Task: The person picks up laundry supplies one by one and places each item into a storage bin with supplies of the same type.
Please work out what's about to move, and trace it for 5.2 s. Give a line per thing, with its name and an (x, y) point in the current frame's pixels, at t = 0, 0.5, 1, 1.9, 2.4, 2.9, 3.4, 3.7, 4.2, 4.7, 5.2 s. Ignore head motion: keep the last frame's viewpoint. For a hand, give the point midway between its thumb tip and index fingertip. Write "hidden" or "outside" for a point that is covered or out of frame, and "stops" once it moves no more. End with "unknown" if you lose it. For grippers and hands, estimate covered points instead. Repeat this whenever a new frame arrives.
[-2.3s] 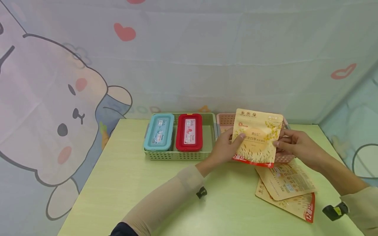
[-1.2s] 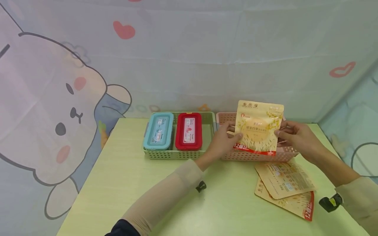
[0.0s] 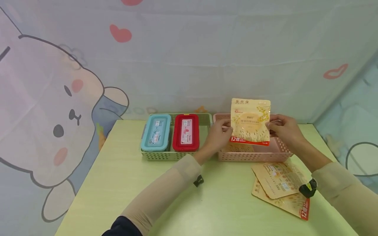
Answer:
yellow detergent pouch: (250, 121) (246, 123) (243, 124) (239, 130) (239, 131) (238, 132) (236, 135) (236, 137) (235, 138) stops
left hand: (228, 123) (224, 123) (224, 124) (226, 129) (226, 131) (227, 132) (226, 141) (226, 144) stops
right hand: (260, 120) (255, 121) (253, 125) (248, 130) (248, 131) (247, 133) (247, 135) (246, 137) (245, 140) stops

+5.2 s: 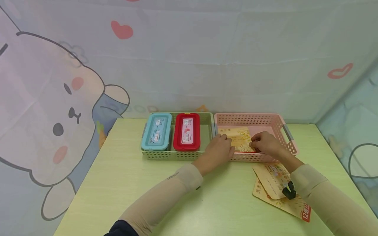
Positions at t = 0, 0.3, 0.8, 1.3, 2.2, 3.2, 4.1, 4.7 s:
left hand: (227, 144) (226, 145) (227, 145) (228, 144) (239, 144) (250, 159) (250, 172) (253, 172)
right hand: (245, 141) (244, 141) (245, 143) (244, 143) (250, 138) (260, 149) (261, 167) (259, 176)

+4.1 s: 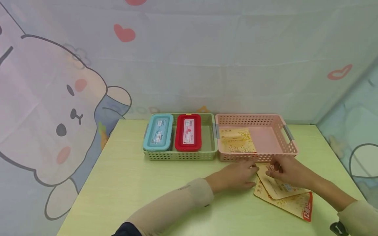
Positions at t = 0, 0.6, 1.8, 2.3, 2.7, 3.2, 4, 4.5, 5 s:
yellow detergent pouch: (283, 184) (283, 184) (285, 178) (284, 181) (285, 184) (287, 189) (283, 184) (283, 172) (278, 159)
left hand: (252, 172) (254, 173) (255, 174) (255, 175) (256, 174) (257, 173) (256, 168) (253, 161) (248, 152)
right hand: (262, 167) (261, 176) (259, 183) (261, 185) (261, 184) (265, 180) (267, 170) (267, 155) (271, 149)

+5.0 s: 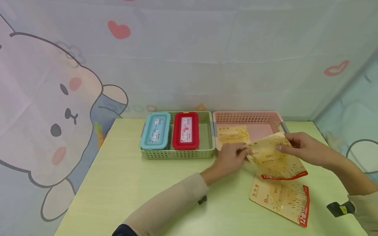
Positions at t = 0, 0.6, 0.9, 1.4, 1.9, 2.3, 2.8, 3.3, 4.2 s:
yellow detergent pouch: (275, 157) (268, 148) (266, 144) (264, 132) (262, 128) (261, 121) (257, 117) (255, 112) (248, 113)
left hand: (245, 150) (240, 141) (239, 136) (240, 143) (239, 138) (237, 130) (233, 124) (233, 118) (227, 118)
right hand: (268, 146) (276, 145) (273, 141) (272, 131) (270, 128) (269, 123) (267, 119) (265, 115) (258, 114)

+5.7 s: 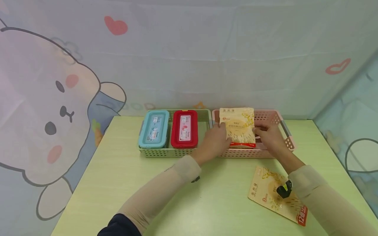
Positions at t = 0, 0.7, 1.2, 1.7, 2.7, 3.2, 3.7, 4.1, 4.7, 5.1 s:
yellow detergent pouch: (238, 128) (237, 133) (236, 135) stops
left hand: (223, 132) (222, 137) (223, 139) (223, 139) (223, 139) (227, 138) (228, 139) (232, 139) (241, 149) (242, 169)
right hand: (248, 126) (245, 131) (245, 132) (244, 136) (245, 128) (242, 131) (243, 131) (245, 133) (247, 138) (248, 147)

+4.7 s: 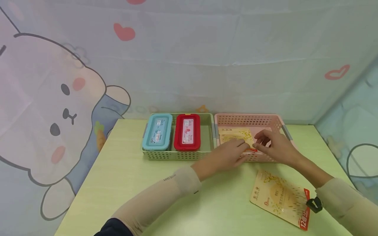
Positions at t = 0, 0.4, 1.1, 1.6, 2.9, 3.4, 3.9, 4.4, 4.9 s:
yellow detergent pouch: (281, 199) (281, 199) (281, 199) (281, 199) (281, 199) (281, 197) (280, 195) (277, 192) (275, 190)
left hand: (243, 152) (245, 172) (247, 184) (248, 187) (247, 190) (247, 190) (247, 187) (245, 188) (244, 183)
right hand: (249, 141) (250, 150) (253, 160) (255, 167) (262, 172) (262, 171) (263, 169) (261, 165) (259, 164)

